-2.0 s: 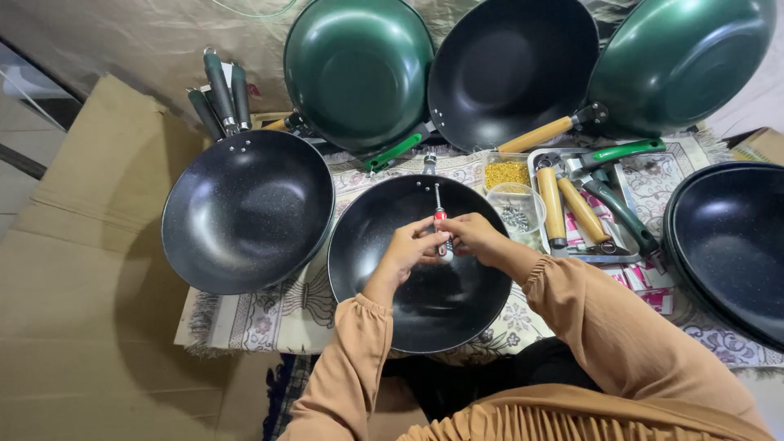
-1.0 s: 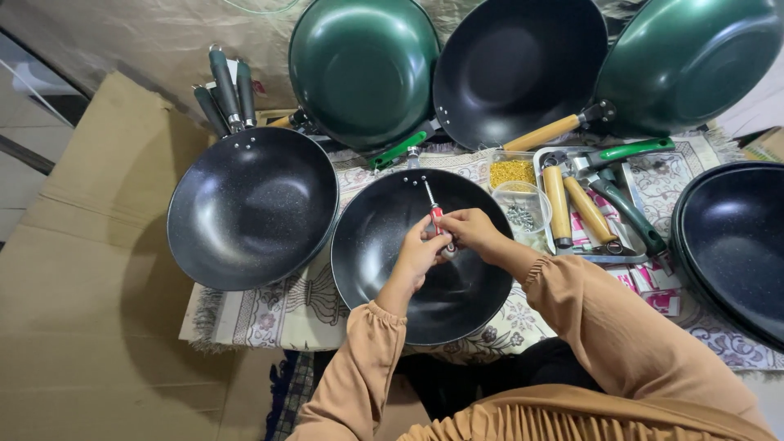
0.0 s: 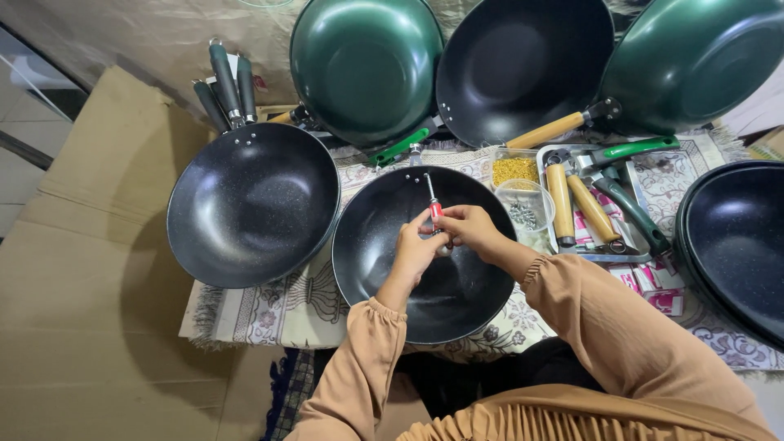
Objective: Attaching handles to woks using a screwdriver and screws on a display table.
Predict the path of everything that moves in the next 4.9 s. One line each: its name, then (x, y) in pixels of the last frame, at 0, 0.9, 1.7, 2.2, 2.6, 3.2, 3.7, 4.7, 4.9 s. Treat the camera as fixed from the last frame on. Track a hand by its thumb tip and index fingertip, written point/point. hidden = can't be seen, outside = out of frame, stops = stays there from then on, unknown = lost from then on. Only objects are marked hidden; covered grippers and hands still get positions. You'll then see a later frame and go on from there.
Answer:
left hand: (453, 236)/(429, 211) (443, 234)/(423, 211) (435, 230)/(414, 217) (432, 231)/(419, 214) (431, 232)/(419, 215) (428, 226)/(415, 212) (426, 225)/(419, 214) (431, 231)/(416, 215) (432, 229)/(416, 213)
right hand: (429, 219)/(437, 217) (435, 218)/(440, 228) (427, 229)/(433, 223) (422, 222)/(430, 215) (425, 221)/(433, 214) (414, 246)/(428, 219) (420, 241)/(434, 211) stops

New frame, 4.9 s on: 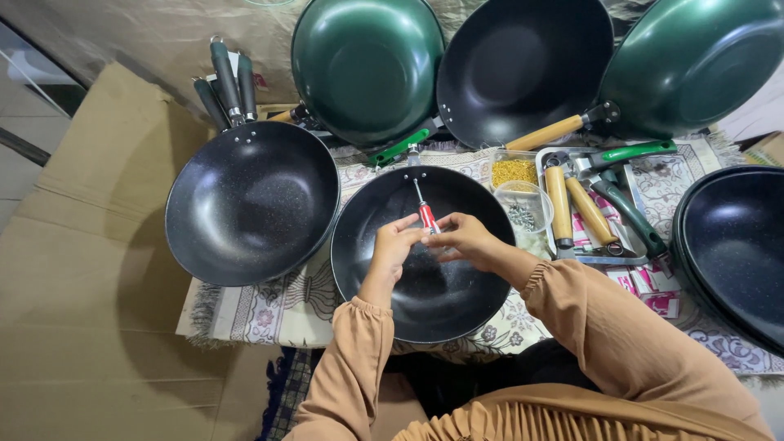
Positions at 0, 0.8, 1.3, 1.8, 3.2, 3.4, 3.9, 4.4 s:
left hand: (432, 229)/(416, 213) (432, 225)/(426, 220) (433, 229)/(419, 216) (431, 226)/(418, 215) (429, 231)/(413, 215) (428, 231)/(412, 215) (424, 228)/(409, 214) (420, 229)/(427, 231)

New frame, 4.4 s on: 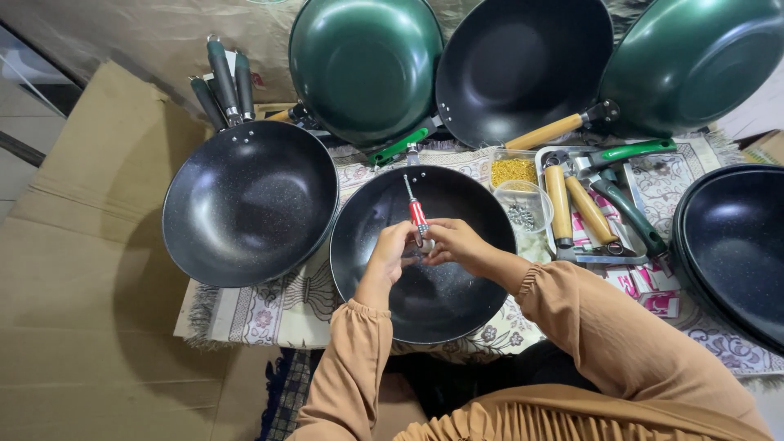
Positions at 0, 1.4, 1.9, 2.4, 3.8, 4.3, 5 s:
left hand: (418, 228)/(425, 230) (422, 215)/(415, 213) stops

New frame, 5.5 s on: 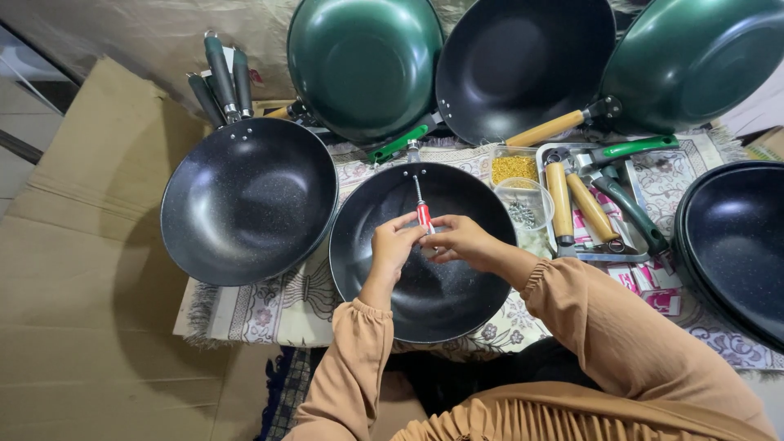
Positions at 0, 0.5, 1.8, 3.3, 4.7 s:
red-handled screwdriver: (424, 216) (424, 214) (425, 214) (603, 175) (607, 213)
left hand: (426, 227)/(414, 212) (427, 226)/(414, 212) (428, 220)/(413, 209) (576, 197)/(587, 175) (448, 177)/(447, 164)
right hand: (416, 243)/(425, 226) (413, 242)/(424, 225) (419, 242)/(426, 217) (569, 196)/(590, 186) (501, 209)/(499, 197)

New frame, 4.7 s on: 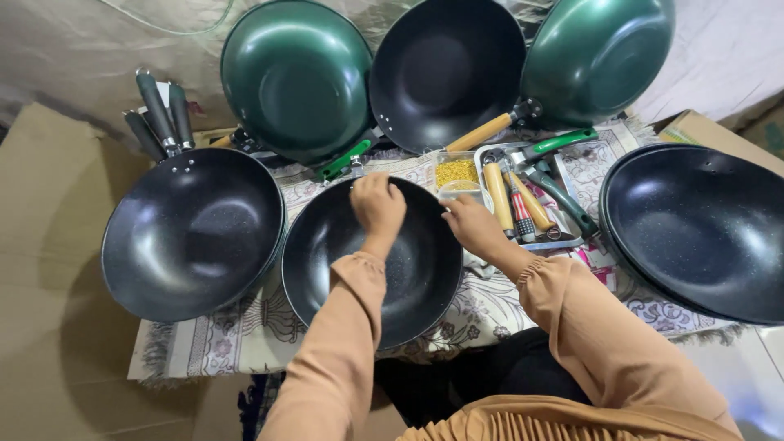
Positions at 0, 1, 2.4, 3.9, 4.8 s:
black wok with bare handle bracket: (372, 262) (372, 272) (374, 277) stops
dark green flat pan handle: (562, 200) (562, 200) (562, 200) (555, 179) (558, 201)
left hand: (391, 189)/(389, 177) (424, 194)/(414, 182) (448, 195)/(445, 193) (540, 200)/(539, 196) (519, 203)/(525, 196)
right hand: (444, 214)/(441, 203) (446, 220)/(448, 216) (489, 203)/(488, 194) (570, 185)/(562, 180) (547, 187)/(551, 197)

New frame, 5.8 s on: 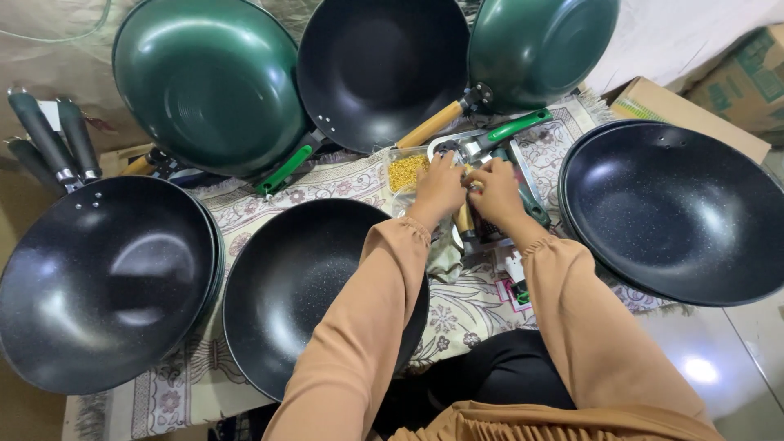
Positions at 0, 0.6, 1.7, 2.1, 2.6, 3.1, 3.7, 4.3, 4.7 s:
wooden handle with dark collar: (463, 213) (461, 210) (462, 209) (470, 178) (478, 162) (476, 173) stops
dark gray round handle: hidden hidden hidden (463, 223) (463, 223) (465, 210) (468, 193) (464, 183) (439, 166)
left hand: (464, 189)/(465, 173) (454, 187)/(456, 171) (452, 183)/(461, 162) (452, 169)/(461, 140) (461, 190)/(464, 182) (470, 201)/(477, 179) (464, 197)/(474, 172) (457, 194)/(452, 179) (437, 208)/(428, 181)
right hand: (471, 193)/(469, 187) (465, 202)/(468, 177) (454, 185)/(462, 186) (455, 185)/(470, 174) (482, 176)/(487, 159) (468, 192)/(475, 186) (454, 206)/(476, 210) (461, 189)/(468, 197) (432, 183)/(445, 179)

